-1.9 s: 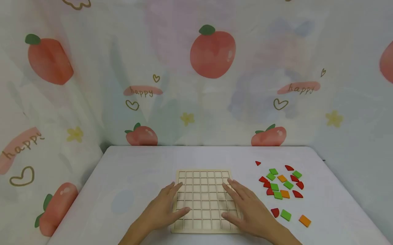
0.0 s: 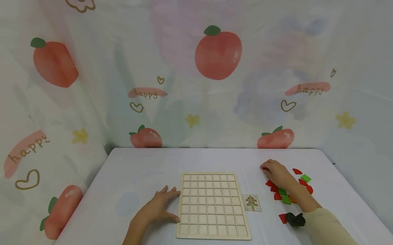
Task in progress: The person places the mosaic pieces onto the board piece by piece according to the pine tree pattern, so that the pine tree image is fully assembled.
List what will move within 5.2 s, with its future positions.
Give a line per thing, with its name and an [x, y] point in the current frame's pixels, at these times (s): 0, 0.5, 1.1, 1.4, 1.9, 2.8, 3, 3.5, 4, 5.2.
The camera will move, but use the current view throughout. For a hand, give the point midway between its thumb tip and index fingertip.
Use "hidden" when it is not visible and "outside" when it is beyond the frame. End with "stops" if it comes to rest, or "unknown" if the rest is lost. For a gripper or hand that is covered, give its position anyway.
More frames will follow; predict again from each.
small red triangle tile: [262, 167] [265, 172] [251, 173] [234, 177] [214, 177] [207, 179] stops
right hand: [267, 170] [269, 175] [255, 175] [239, 178] [219, 178] [213, 180] [216, 178] [229, 181] [246, 181] [283, 180]

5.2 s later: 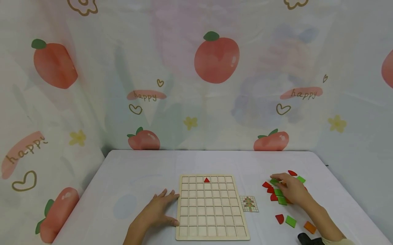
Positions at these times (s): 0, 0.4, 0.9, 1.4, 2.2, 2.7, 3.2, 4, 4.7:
green square tile: [274, 181] [274, 181] [274, 181] [274, 181] [263, 181] [244, 183] [231, 185] [211, 188] [207, 187]
right hand: [279, 181] [278, 182] [278, 181] [278, 180] [267, 180] [250, 181] [236, 182] [218, 188] [214, 189]

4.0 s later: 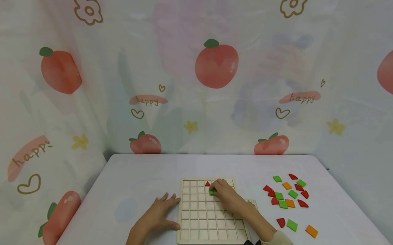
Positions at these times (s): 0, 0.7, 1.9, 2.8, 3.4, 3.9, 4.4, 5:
red quarter-circle tile: [305, 195] [305, 195] [305, 195] [305, 195] [305, 195] [305, 195] [305, 192] [297, 191]
right hand: [219, 191] [215, 193] [246, 193] [285, 187] [305, 190] [309, 193] [309, 194] [301, 191]

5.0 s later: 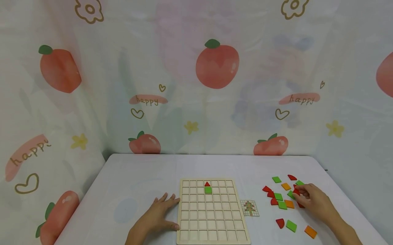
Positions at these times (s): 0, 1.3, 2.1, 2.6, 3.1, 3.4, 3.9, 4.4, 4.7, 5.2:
red quarter-circle tile: [297, 192] [250, 193] [223, 190] [216, 190] stops
right hand: [300, 192] [254, 194] [227, 190] [220, 191] [227, 191] [239, 190] [259, 191] [272, 193] stops

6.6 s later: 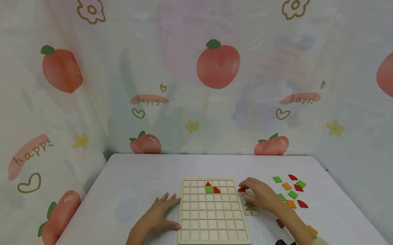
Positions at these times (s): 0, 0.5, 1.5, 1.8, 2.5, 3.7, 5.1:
red quarter-circle tile: [242, 190] [223, 189] [203, 190] stops
right hand: [247, 190] [228, 190] [208, 190] [208, 191] [213, 193] [251, 187] [292, 186]

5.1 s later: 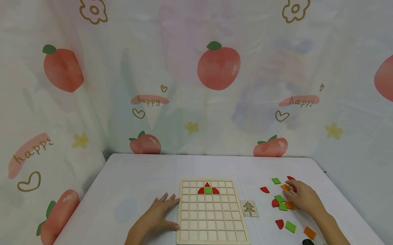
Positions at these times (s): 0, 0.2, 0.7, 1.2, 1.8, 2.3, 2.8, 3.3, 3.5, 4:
orange square tile: [286, 187] [286, 187] [286, 187] [284, 189] [267, 192] [251, 194] [236, 197] [223, 198] [217, 199] [210, 197]
right hand: [290, 187] [291, 187] [291, 189] [290, 190] [273, 194] [258, 196] [243, 199] [229, 202] [225, 202] [217, 200]

